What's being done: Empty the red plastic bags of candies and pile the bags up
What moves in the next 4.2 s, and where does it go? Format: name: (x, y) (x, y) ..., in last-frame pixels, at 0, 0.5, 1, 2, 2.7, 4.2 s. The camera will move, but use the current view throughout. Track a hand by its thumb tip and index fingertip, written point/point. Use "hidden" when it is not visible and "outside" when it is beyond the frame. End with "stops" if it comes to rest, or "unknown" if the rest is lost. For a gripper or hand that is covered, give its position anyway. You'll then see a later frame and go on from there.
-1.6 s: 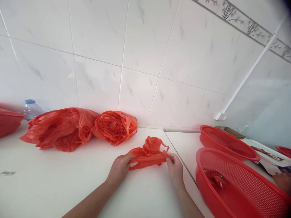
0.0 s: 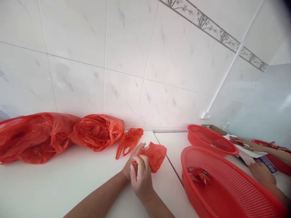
small red plastic bag: (154, 156) (129, 156) (133, 154) (141, 164) (141, 158) (139, 155)
right hand: (134, 166)/(132, 157) (139, 162)/(141, 158) (147, 157)/(149, 160) (142, 162)/(144, 160) (160, 155)/(159, 152) (139, 160)/(135, 162)

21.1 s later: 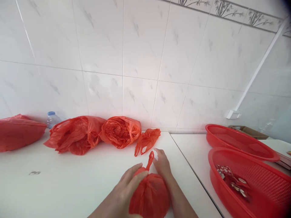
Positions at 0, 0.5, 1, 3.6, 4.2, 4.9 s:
small red plastic bag: (149, 194) (107, 189) (25, 181) stops
small red plastic bag: (148, 139) (148, 139) (147, 145) (140, 188) (134, 187) (141, 187)
right hand: (154, 157)/(154, 149) (145, 163)/(146, 152) (144, 167)/(144, 167) (150, 166)/(149, 169) (136, 201)/(134, 177) (156, 168)/(150, 172)

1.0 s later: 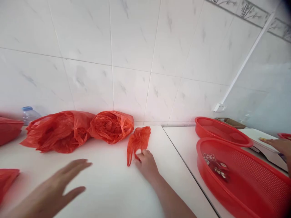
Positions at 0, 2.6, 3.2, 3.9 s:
small red plastic bag: (139, 140) (132, 182) (126, 181) (133, 180)
right hand: (137, 161)/(136, 161) (142, 160)/(141, 163) (128, 195)/(126, 172) (148, 161)/(143, 165)

